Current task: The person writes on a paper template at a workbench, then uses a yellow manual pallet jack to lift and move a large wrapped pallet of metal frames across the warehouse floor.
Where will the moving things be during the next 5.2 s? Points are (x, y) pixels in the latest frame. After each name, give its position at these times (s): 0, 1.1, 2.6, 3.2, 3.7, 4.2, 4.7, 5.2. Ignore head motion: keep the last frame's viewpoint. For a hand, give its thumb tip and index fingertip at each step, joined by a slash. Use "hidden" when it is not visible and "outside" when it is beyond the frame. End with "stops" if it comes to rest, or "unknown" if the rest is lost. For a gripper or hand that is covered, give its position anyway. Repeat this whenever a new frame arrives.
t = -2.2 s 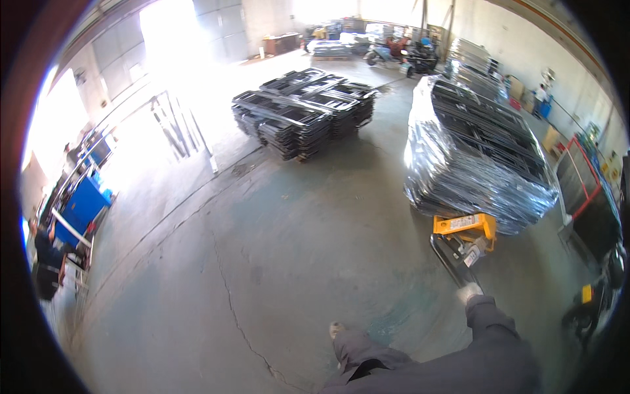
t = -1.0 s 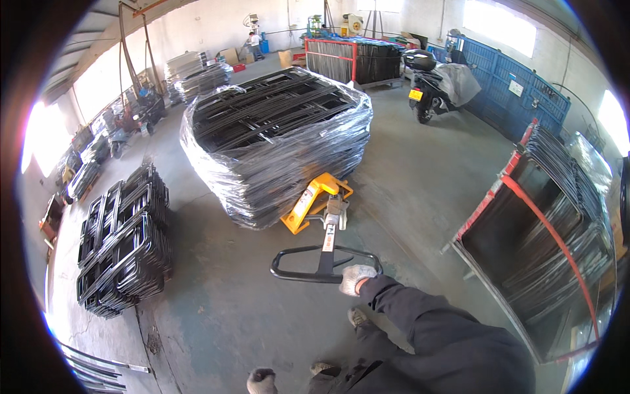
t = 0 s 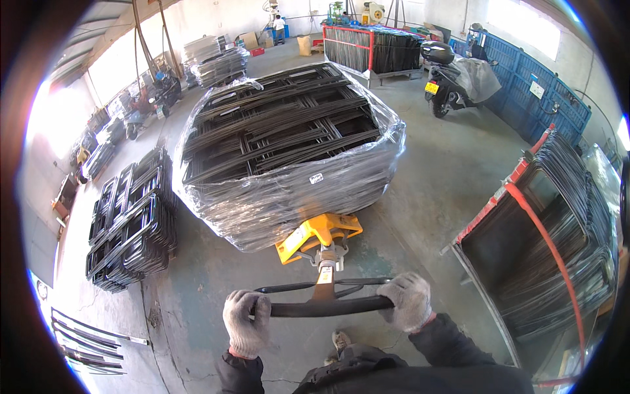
yellow manual pallet jack: (321, 232) (340, 163) (317, 144) (320, 146) (317, 147) (313, 148) (307, 138) (294, 132)
plastic-wrapped pallet of metal frames: (290, 153) (311, 95) (291, 96) (295, 98) (292, 100) (292, 108) (288, 105) (281, 106)
left hand: (266, 300)/(264, 301) (287, 199)/(270, 192) (328, 224)/(328, 228) (329, 227)/(326, 225) (344, 224)/(344, 226) (350, 184)/(339, 172) (342, 173)/(337, 188) (333, 164)/(323, 186)
right hand: (381, 307)/(381, 293) (347, 129)/(359, 127) (325, 111)/(333, 105) (311, 108)/(320, 105) (301, 108)/(310, 105) (306, 107)/(315, 106) (302, 107)/(310, 106) (287, 110)/(295, 108)

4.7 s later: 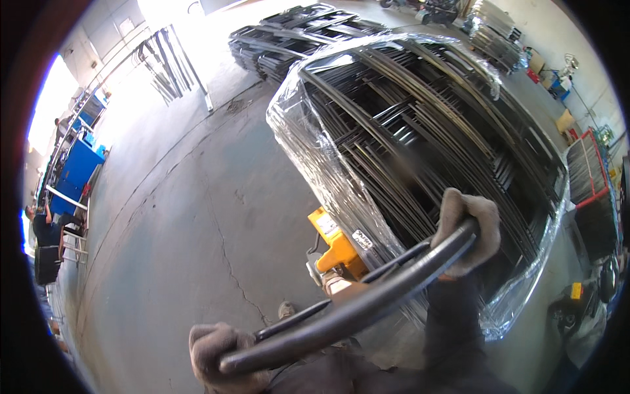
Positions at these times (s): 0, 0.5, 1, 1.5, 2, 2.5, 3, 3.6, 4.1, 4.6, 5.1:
yellow manual pallet jack: (338, 254) (339, 221) (258, 185) (227, 151) (253, 98) (300, 67) (344, 58) (363, 38) (380, 25) stops
plastic-wrapped pallet of metal frames: (418, 163) (406, 148) (316, 129) (283, 92) (315, 57) (368, 42) (412, 53) (420, 35) (416, 23) stops
left hand: (243, 353)/(231, 340) (217, 348)/(216, 322) (175, 235)/(182, 236) (200, 134)/(197, 125) (239, 80)/(238, 76) (281, 46)/(281, 46) (315, 25)/(311, 25) (345, 13)/(342, 16) (353, 10)/(353, 13) (360, 19)/(360, 13) (366, 19)/(365, 15)
right hand: (449, 191)/(458, 207) (423, 162)/(437, 176) (371, 131)/(379, 148) (349, 103)/(350, 118) (342, 89)/(340, 100) (377, 58)/(375, 64) (393, 37)/(391, 41) (387, 36)/(386, 34) (379, 42)/(379, 36) stops

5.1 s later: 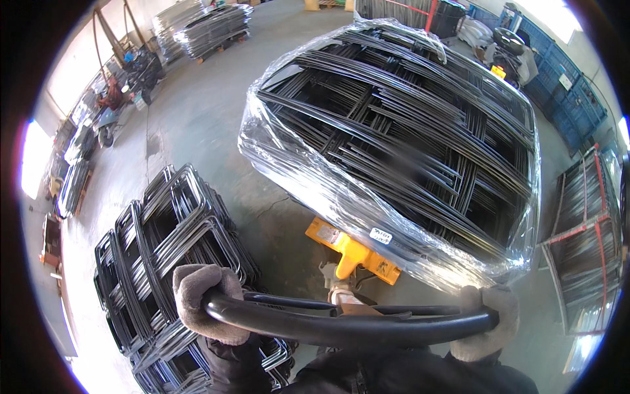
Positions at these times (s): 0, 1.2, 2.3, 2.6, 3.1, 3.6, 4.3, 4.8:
yellow manual pallet jack: (351, 256) (360, 265) (313, 216) (305, 204) (304, 171) (307, 163) (304, 159) (301, 154)
plastic-wrapped pallet of metal frames: (394, 148) (410, 180) (360, 158) (349, 149) (343, 137) (345, 125) (331, 123) (323, 122)
left hand: (230, 275)/(216, 275) (236, 270)/(231, 266) (249, 183)/(247, 186) (251, 165)/(250, 169) (263, 124)/(263, 129) (286, 116)/(284, 118) (295, 132)/(292, 132) (285, 142)/(282, 141)
right hand: (462, 291)/(485, 296) (399, 208)/(418, 218) (344, 165)/(352, 174) (338, 165)/(345, 173) (324, 161)/(325, 163) (328, 164)/(327, 161) (341, 166)/(340, 171) (317, 181)/(315, 186)

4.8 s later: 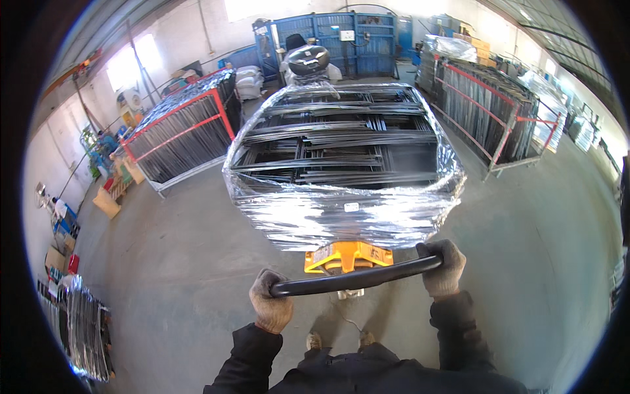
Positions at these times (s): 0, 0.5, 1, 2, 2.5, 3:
yellow manual pallet jack: (348, 256) (322, 277) (328, 285) (339, 286) (334, 286) (325, 272)
plastic-wrapped pallet of metal frames: (342, 163) (311, 182) (318, 194) (333, 198) (328, 200) (317, 190)
left hand: (287, 283)/(284, 284) (279, 326)/(277, 323) (270, 318)/(266, 317) (264, 309)/(259, 310) (255, 305)/(250, 304) (247, 328)/(250, 326)
right hand: (419, 245)/(428, 250) (409, 322)/(414, 327) (394, 327)/(402, 333) (389, 336)/(392, 332) (372, 343)/(377, 338) (353, 377)/(350, 341)

